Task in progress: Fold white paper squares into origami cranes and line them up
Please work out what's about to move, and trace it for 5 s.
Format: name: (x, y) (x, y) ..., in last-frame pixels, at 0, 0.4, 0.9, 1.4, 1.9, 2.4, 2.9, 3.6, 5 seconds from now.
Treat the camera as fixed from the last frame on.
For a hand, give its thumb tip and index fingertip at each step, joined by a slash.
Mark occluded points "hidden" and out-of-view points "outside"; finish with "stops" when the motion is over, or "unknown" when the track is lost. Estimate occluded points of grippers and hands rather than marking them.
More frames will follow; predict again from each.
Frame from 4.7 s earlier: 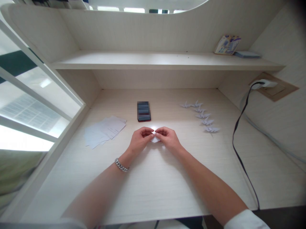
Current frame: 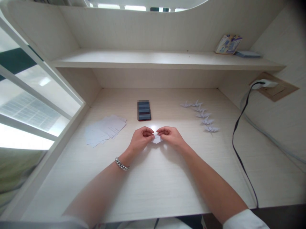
left hand: (155, 137)/(153, 134) (152, 137)/(154, 133) (152, 134)/(153, 131) (153, 133)/(153, 130) (151, 131)/(151, 128) (156, 135)/(156, 134) (154, 137)/(155, 135) (154, 136)/(155, 135) (155, 136)/(154, 133)
right hand: (162, 137)/(157, 132) (160, 135)/(158, 131) (167, 129)/(163, 126) (158, 132)/(154, 129) (158, 131)/(157, 130) (157, 135)/(156, 134) stops

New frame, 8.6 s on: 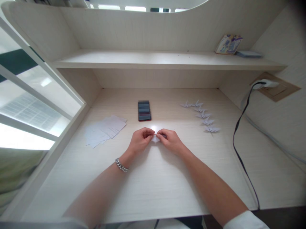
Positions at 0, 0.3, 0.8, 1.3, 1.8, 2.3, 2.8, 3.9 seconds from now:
partly folded white origami paper: (155, 138) (156, 138) (156, 139) (155, 136) (156, 140) (157, 139) (156, 139) (156, 130)
left hand: (152, 136)/(154, 133) (154, 136)/(155, 134) (155, 137)/(157, 138) (151, 134)/(152, 135) (155, 138)/(157, 139) (155, 137)/(156, 138) (155, 137)/(156, 138) (159, 139)/(156, 134)
right hand: (159, 136)/(156, 137) (159, 135)/(156, 137) (159, 138)/(157, 139) (164, 135)/(161, 136) (159, 138)/(158, 140) (161, 137)/(157, 139) (159, 138)/(157, 139) (160, 130)/(159, 132)

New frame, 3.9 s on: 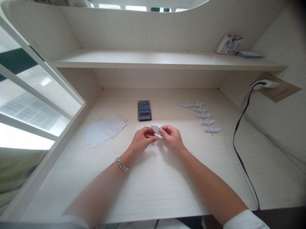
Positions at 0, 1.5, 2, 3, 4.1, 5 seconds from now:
partly folded white origami paper: (156, 130) (155, 132) (156, 133) (156, 137) stops
left hand: (159, 139)/(156, 134) (155, 133)/(154, 129) (155, 134)/(155, 131) (155, 135)/(155, 134) (155, 136)/(156, 134) (156, 134)/(155, 133)
right hand: (160, 130)/(159, 132) (159, 133)/(156, 130) (158, 134)/(157, 132) (157, 135)/(156, 133) (157, 135)/(156, 133) (157, 133)/(156, 134)

